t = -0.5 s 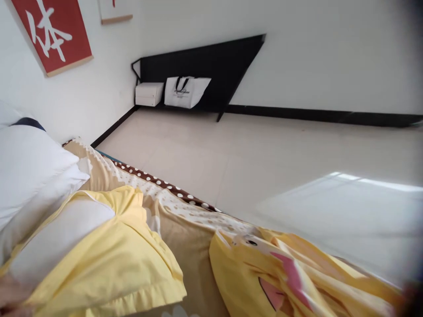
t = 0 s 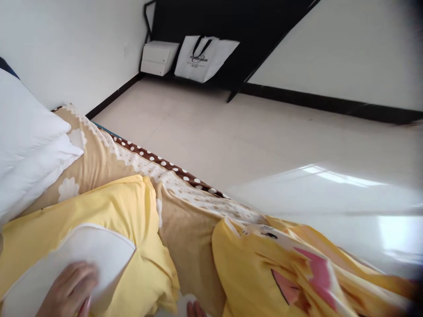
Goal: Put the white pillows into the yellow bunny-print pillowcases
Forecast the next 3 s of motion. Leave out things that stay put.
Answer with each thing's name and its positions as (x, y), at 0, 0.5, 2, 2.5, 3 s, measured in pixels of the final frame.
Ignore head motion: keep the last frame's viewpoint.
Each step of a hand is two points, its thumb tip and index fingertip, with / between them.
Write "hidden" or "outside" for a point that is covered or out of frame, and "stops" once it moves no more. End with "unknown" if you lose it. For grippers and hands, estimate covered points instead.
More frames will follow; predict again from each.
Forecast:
yellow bunny-print pillowcase: hidden (90, 227) (79, 255) (91, 244) (71, 265)
white pillow: hidden (65, 259) (71, 298) (80, 281) (69, 251)

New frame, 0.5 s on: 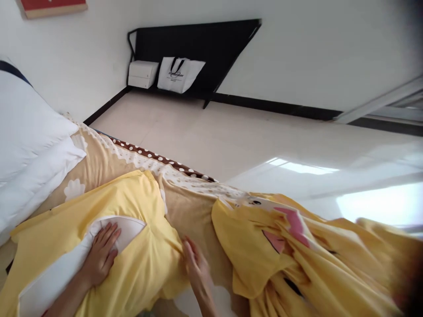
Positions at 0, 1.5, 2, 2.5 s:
yellow bunny-print pillowcase: (102, 225) (101, 244) (109, 236) (93, 258)
white pillow: (83, 257) (99, 288) (103, 273) (89, 244)
right hand: (186, 246)/(183, 242) (228, 233)/(223, 238) (227, 217)/(224, 227) (156, 225)/(157, 210)

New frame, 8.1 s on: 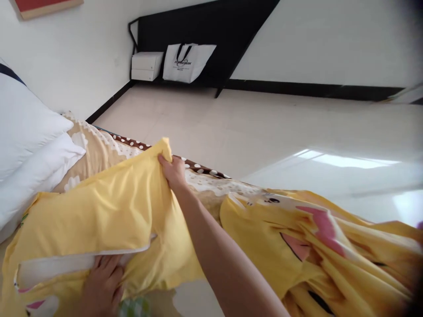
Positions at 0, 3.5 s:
white pillow: (83, 262) (99, 246)
left hand: (124, 283)/(126, 275) (119, 302)/(108, 296)
right hand: (160, 155)/(158, 161) (202, 255)/(203, 249)

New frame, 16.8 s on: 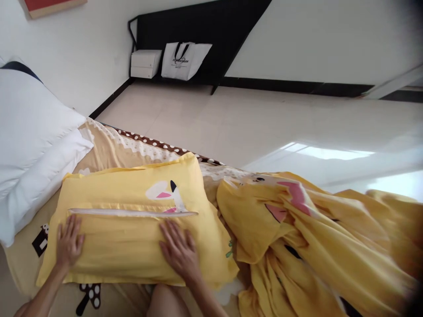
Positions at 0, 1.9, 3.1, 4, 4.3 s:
yellow bunny-print pillowcase: (129, 225) (142, 212) (142, 214) (140, 200) (141, 203)
left hand: (84, 234)/(82, 219) (42, 212)/(47, 211) (86, 182)/(80, 178) stops
right hand: (162, 242)/(160, 227) (252, 205)/(232, 202) (169, 171)/(170, 165) (169, 171)/(171, 160) (169, 170)/(170, 161)

